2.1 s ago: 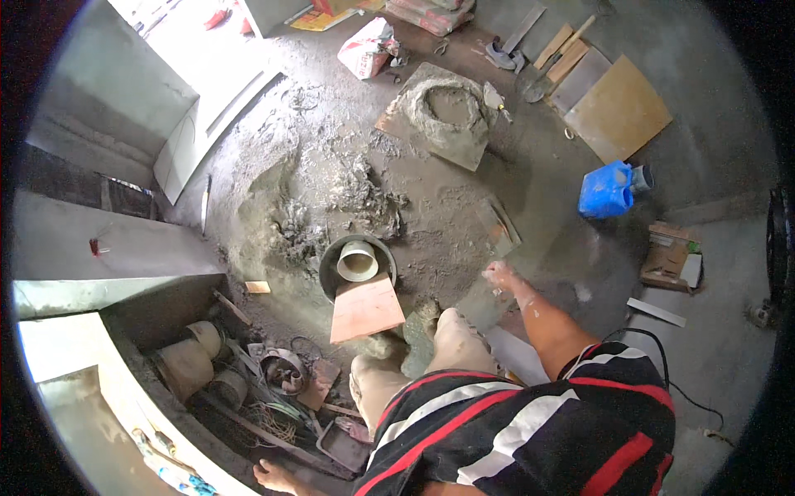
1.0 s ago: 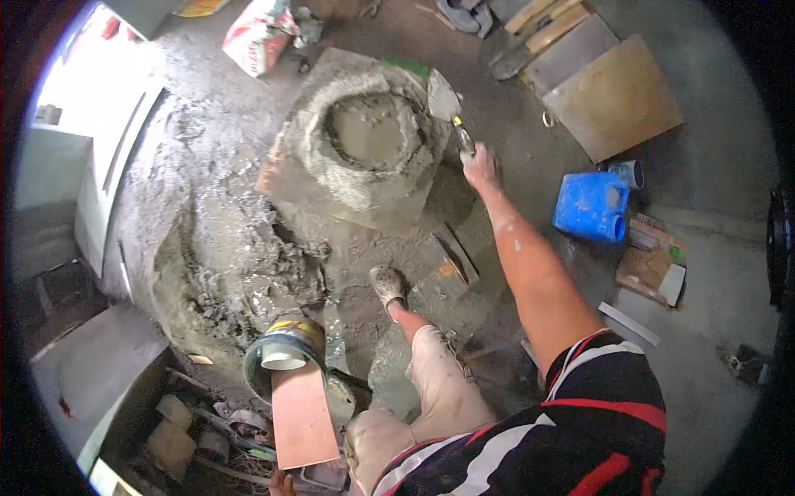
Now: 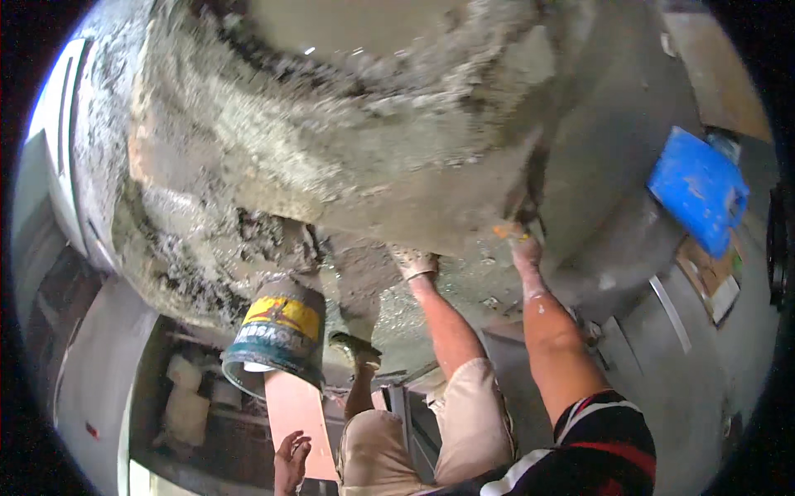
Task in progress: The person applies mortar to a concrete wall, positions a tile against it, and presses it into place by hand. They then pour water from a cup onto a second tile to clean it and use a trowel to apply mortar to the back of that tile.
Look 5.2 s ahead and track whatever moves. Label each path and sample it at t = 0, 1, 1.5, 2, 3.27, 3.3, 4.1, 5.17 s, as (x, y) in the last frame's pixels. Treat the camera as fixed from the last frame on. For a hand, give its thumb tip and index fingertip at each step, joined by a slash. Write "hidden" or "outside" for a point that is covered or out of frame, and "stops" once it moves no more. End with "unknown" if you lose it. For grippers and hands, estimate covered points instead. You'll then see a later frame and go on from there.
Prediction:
pointed trowel with yellow and black handle: (532, 186) (489, 392) (195, 419) (247, 244) (300, 215) (306, 207) (299, 178) (461, 195)
rectangular plastering float: (514, 232) (495, 387) (224, 387) (307, 394) (360, 369) (360, 368) (383, 362) (370, 368)
left hand: (307, 442)/(302, 432) (361, 490)/(371, 472) (255, 412)/(268, 406) (315, 399)/(321, 393) (380, 378)/(380, 374) (378, 376)/(378, 373) (393, 373)/(396, 362) (381, 371)/(384, 361)
right hand: (511, 238)/(519, 233) (518, 414)/(544, 384) (269, 433)/(263, 419) (296, 259)/(323, 241) (333, 209)/(353, 193) (340, 202)/(361, 187) (324, 209)/(340, 199) (458, 211)/(466, 216)

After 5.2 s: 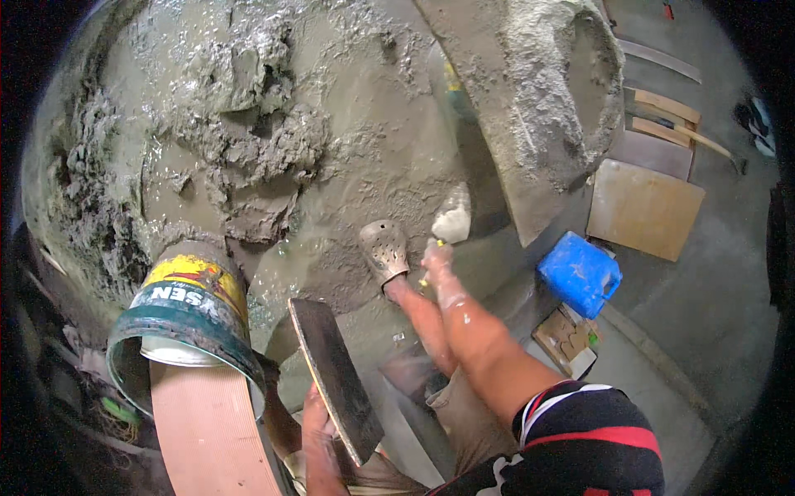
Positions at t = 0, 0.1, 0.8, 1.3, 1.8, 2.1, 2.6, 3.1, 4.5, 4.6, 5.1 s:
pointed trowel with yellow and black handle: (451, 222) (453, 208) (275, 172) (305, 158) (326, 290) (291, 240) (310, 194) (314, 158) (316, 151) (318, 149) (314, 188)
rectangular plastering float: (335, 378) (335, 378) (336, 388) hidden hidden hidden hidden hidden (350, 346) (341, 347) (320, 366)
right hand: (425, 238)/(428, 244) (427, 222)/(426, 228) (305, 218)/(316, 207) (327, 190)/(344, 188) (358, 284)/(369, 275) (322, 232)/(331, 219) (345, 220)/(367, 230) (349, 197)/(359, 197) (337, 194)/(351, 191) (339, 186)/(353, 180) (295, 300)/(294, 280)

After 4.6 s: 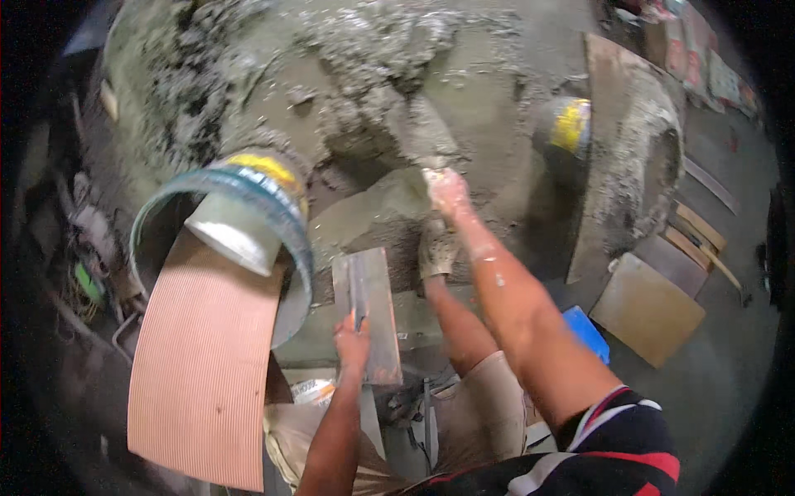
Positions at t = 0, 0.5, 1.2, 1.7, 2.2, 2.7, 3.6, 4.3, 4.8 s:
pointed trowel with yellow and black handle: (426, 136) (423, 164) stops
rectangular plastering float: (366, 316) (349, 319) (347, 313) stops
long tile with ribbed terracotta back: (202, 353) (202, 353) (208, 371) (195, 462) (178, 426) (190, 326) (228, 307) (219, 279) (230, 269)
left hand: (367, 323)/(361, 317) (338, 346)/(329, 332) (203, 462)/(207, 454) outside outside (190, 411)/(192, 396) (178, 368)/(190, 357) (155, 328)/(174, 325) (161, 334)/(171, 328)
right hand: (431, 175)/(441, 176) (392, 242)/(394, 226) (251, 357)/(269, 343) (250, 381)/(243, 372) (229, 377)/(217, 364) (268, 302)/(259, 269) (367, 260)/(340, 230) (367, 233)/(362, 258) (466, 164)/(474, 173)

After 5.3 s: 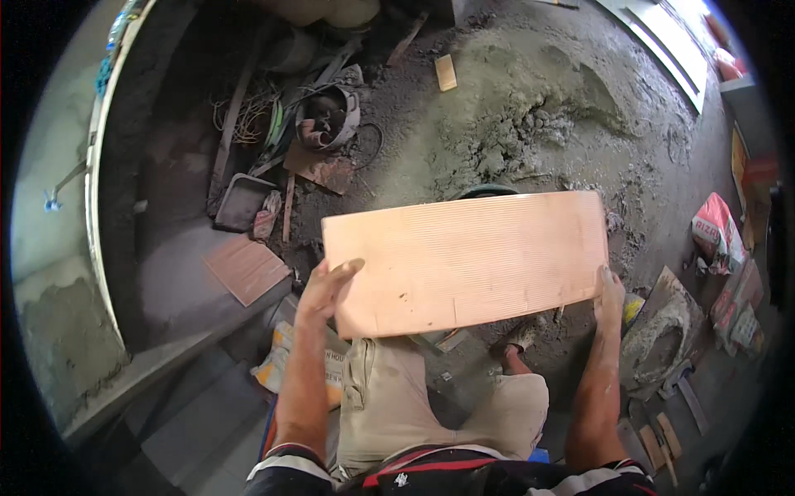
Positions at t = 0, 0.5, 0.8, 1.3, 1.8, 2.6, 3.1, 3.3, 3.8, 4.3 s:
pointed trowel with yellow and black handle: (559, 314) (559, 314) (559, 314) (559, 314) (559, 314) (559, 314) (559, 314) (584, 263) (592, 277) (602, 284)
rectangular plastering float: (445, 340) (445, 340) (445, 340) (445, 340) (445, 340) (445, 340) (445, 340) (457, 319) (462, 332) (523, 325)
long tile with ribbed terracotta back: (466, 263) (363, 167) (324, 125) (323, 115) (324, 114) (342, 108) stops
left hand: (352, 261)/(356, 254) (297, 238)/(306, 222) (279, 196)/(284, 194) (278, 166)/(287, 174) (281, 164)/(289, 170) (350, 249)/(351, 250) (457, 341)/(447, 336) (455, 337)/(447, 327) (466, 335)/(460, 329) (517, 336)/(518, 328)
right hand: (606, 265)/(600, 266) (475, 143)/(469, 142) (372, 120)/(378, 116) (359, 102)/(358, 104) (350, 101)/(352, 112) (574, 205)/(543, 202) (569, 303)/(572, 310) (560, 297)/(560, 304) (563, 304)/(560, 314) (576, 305)/(570, 315)

